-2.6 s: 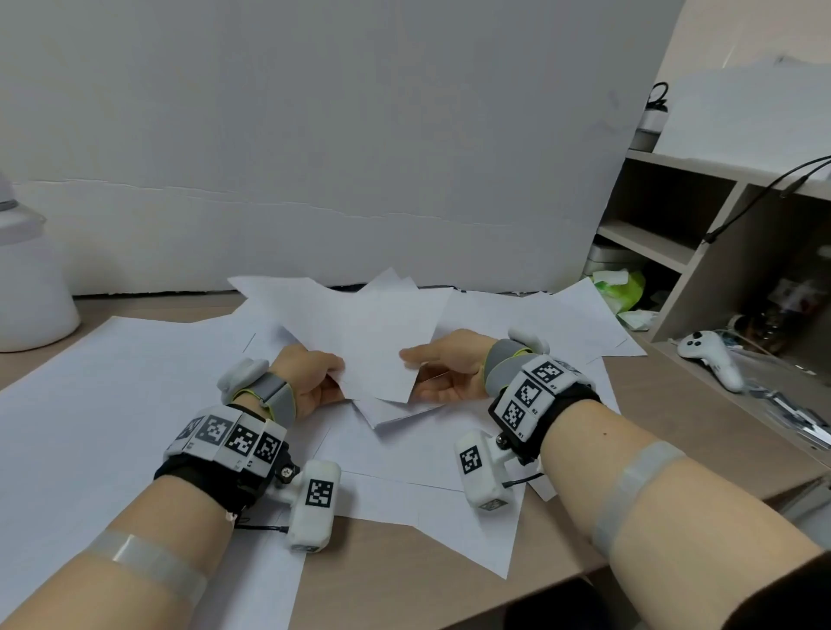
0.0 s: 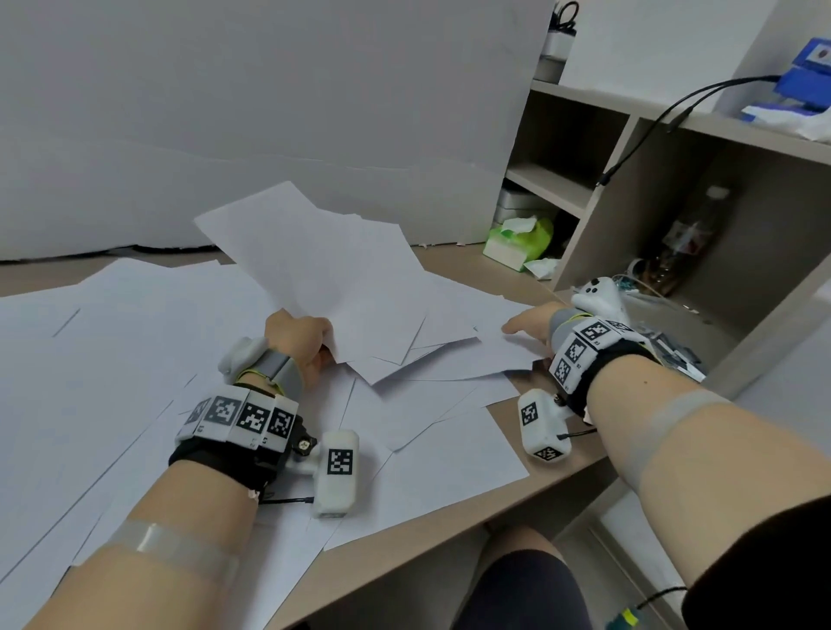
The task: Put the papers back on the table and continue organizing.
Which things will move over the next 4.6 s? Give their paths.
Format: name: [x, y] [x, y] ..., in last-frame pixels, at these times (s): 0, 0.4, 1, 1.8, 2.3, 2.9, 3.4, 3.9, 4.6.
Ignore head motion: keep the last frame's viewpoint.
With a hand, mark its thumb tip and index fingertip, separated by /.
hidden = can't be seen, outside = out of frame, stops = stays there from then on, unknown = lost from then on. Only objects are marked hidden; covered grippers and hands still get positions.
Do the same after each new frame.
stack of white papers: [340, 279] [336, 281] [358, 297] [372, 341] [354, 299] [337, 267] [318, 256] [304, 254] [304, 258]
white paper sheets: [474, 331] [488, 287] [490, 172] [371, 293] hidden hidden hidden hidden hidden
white paper sheets: hidden hidden hidden hidden hidden [436, 368] [433, 365] [423, 366] [419, 363]
left hand: [324, 336]/[318, 320] [326, 332]/[318, 322] [333, 335]/[326, 323] [342, 333]/[343, 325] [338, 336]/[333, 327] [323, 321]/[317, 310] [308, 312]/[304, 303] [297, 310]/[292, 298] [296, 315]/[292, 299]
right hand: [511, 325]/[530, 327] [533, 297]/[541, 293] [566, 161]/[587, 168] [432, 282]/[455, 306] [387, 343]/[393, 339] [489, 325]/[517, 333] [472, 348]/[505, 340] [447, 334]/[481, 325] [448, 321]/[478, 310]

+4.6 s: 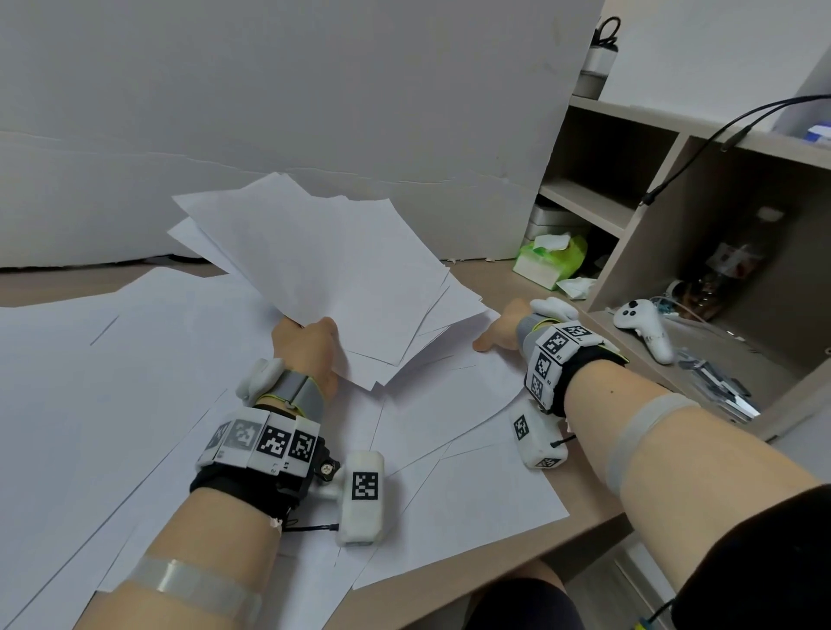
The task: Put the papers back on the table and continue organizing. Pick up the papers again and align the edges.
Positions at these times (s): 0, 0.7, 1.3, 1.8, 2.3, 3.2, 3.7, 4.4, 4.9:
stack of white papers: [338, 273] [387, 302] [416, 328] [429, 339] [415, 313] [387, 249] [334, 182] [333, 251] [345, 299]
white paper sheets: [448, 383] [513, 230] [488, 139] [441, 251] hidden hidden hidden hidden hidden
left hand: [327, 330]/[324, 314] [360, 346]/[349, 343] [388, 354]/[383, 345] [398, 335]/[396, 322] [392, 326]/[395, 327] [372, 307]/[376, 298] [308, 273]/[325, 273] [203, 261]/[199, 228] [242, 281]/[229, 248]
right hand: [480, 341]/[512, 330] [587, 231]/[594, 228] [581, 143]/[585, 146] [533, 271]/[541, 276] [451, 365]/[465, 338] [485, 289]/[495, 284] [454, 237]/[482, 257] [438, 223]/[475, 221] [450, 289]/[462, 274]

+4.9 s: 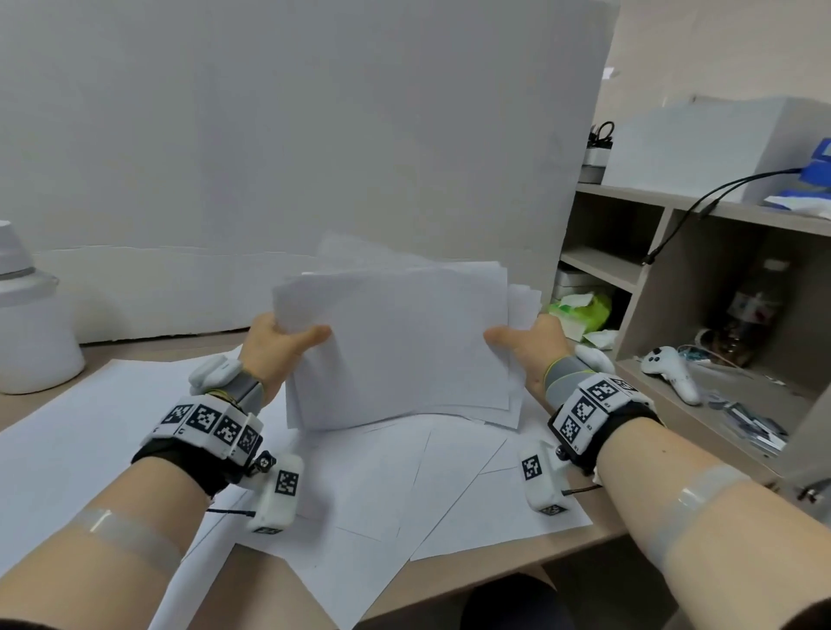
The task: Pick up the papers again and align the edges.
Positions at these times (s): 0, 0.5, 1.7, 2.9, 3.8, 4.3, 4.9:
stack of white papers: [403, 344] [411, 348] [411, 352] [435, 285] [439, 319] [429, 328] [430, 328]
left hand: [334, 332]/[325, 311] [336, 343]/[335, 321] [335, 351]/[332, 330] [352, 277]/[305, 241] [391, 324]/[370, 314] [379, 343]/[369, 339] [377, 345]/[372, 339]
right hand: [481, 335]/[490, 324] [498, 341]/[498, 327] [494, 341]/[497, 328] [498, 288]/[490, 281] [480, 339]/[500, 315] [474, 356]/[476, 341] [499, 262]/[510, 214]

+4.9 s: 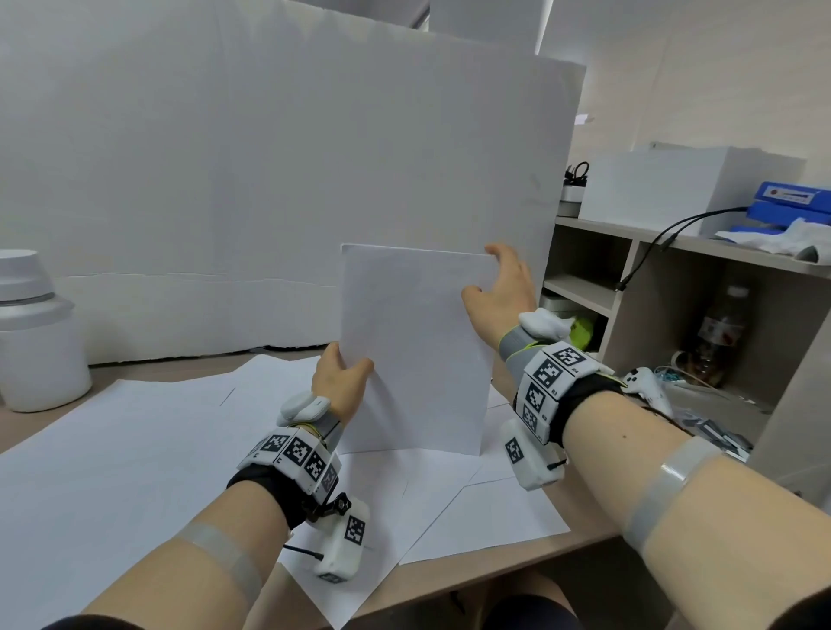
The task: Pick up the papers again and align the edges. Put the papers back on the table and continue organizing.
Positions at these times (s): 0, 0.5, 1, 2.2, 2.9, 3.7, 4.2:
stack of white papers: [415, 348] [418, 348] [425, 335] [381, 325] [362, 351] [360, 355] [364, 358]
white paper sheets: hidden hidden hidden [418, 493] [424, 498] [420, 489] [475, 358]
left hand: [368, 364]/[363, 359] [373, 371]/[372, 360] [376, 368]/[372, 357] [366, 376]/[361, 367] [357, 391]/[347, 385] stops
right hand: [477, 288]/[486, 247] [463, 365]/[460, 357] [469, 370]/[469, 366] [496, 418]/[519, 423] [473, 438]/[519, 425] [473, 453]/[484, 442] [532, 350]/[537, 350]

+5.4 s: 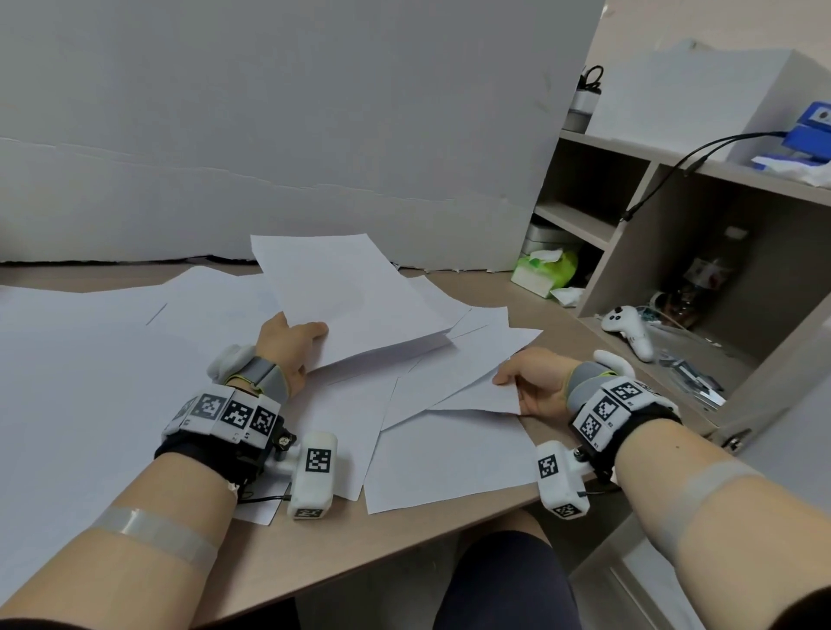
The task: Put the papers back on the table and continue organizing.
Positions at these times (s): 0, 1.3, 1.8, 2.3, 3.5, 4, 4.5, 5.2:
stack of white papers: [348, 296] [353, 301] [352, 309] [351, 317] [351, 274] [311, 258] [323, 266] [358, 304]
white paper sheets: [461, 370] [482, 178] [388, 312] [377, 332] hidden hidden hidden hidden
white paper sheets: hidden [441, 314] [441, 314] [441, 314] [441, 314] [413, 314] [421, 300] [371, 178]
right hand: [500, 387]/[480, 375] [497, 189]/[496, 195] [457, 290]/[469, 295] [424, 319]/[434, 319] [461, 319]/[478, 323] [421, 317]/[463, 315] [452, 298]/[458, 290] [428, 169]/[438, 165]

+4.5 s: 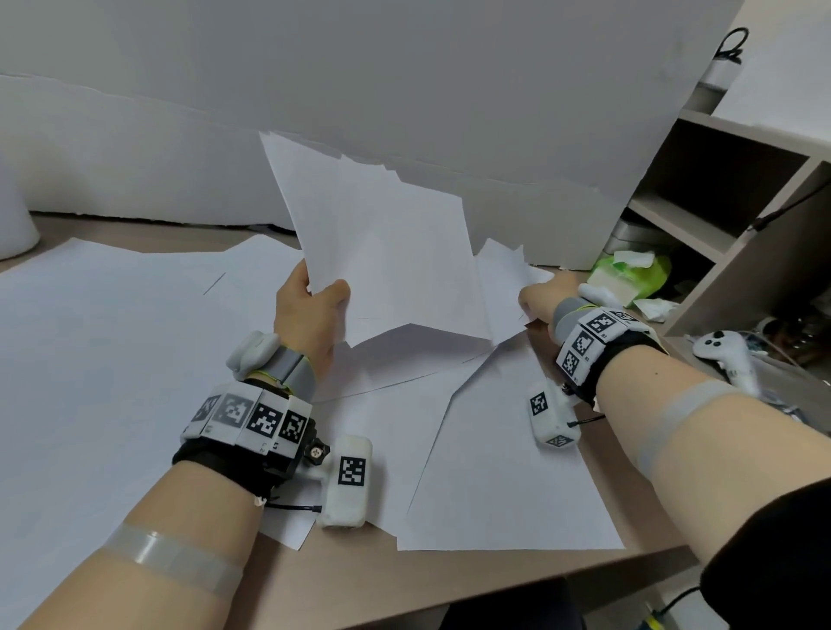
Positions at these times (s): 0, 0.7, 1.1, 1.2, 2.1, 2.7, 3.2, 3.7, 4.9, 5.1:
stack of white papers: [387, 253] [420, 299] [420, 299] [421, 304] [410, 323] [402, 268] [360, 210] [371, 218] [427, 360] [420, 343]
white paper sheets: [493, 305] [468, 161] [414, 199] [396, 247] hidden hidden hidden hidden hidden hidden
white paper sheets: [500, 461] [500, 461] [500, 461] [500, 461] [500, 461] [500, 461] [478, 447] [501, 414] [390, 301] [402, 319]
left hand: [347, 291]/[345, 260] [370, 323]/[373, 309] [367, 320]/[373, 305] [364, 316]/[370, 297] [361, 317]/[356, 321] [351, 308]/[346, 276] [331, 277]/[317, 248] [337, 282]/[323, 249] [351, 313]/[368, 311] [347, 282]/[370, 295]
right hand: [523, 300]/[530, 291] [528, 151]/[540, 146] [483, 217]/[481, 201] [482, 254]/[477, 239] [489, 357]/[463, 354] [506, 352]/[536, 352] [481, 365]/[524, 351] [545, 315]/[567, 325] [476, 333]/[454, 321] [492, 356]/[462, 348]

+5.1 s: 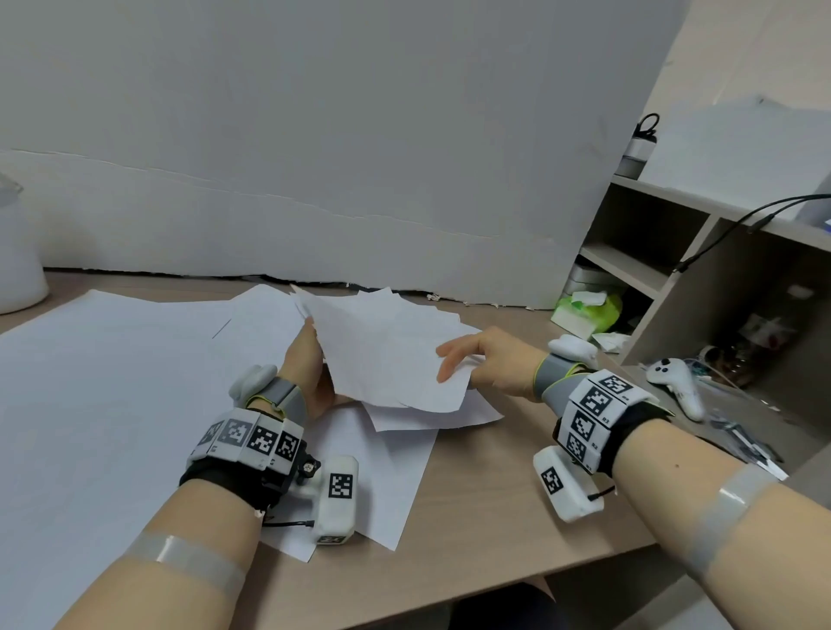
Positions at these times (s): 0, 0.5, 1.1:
white paper sheets: [387, 351] [406, 348] [415, 355]
left hand: [337, 324]/[357, 335] [339, 374]/[348, 364] [338, 369]/[346, 359]
right hand: [466, 384]/[439, 378] [488, 370]/[468, 350] [484, 382]/[487, 374]

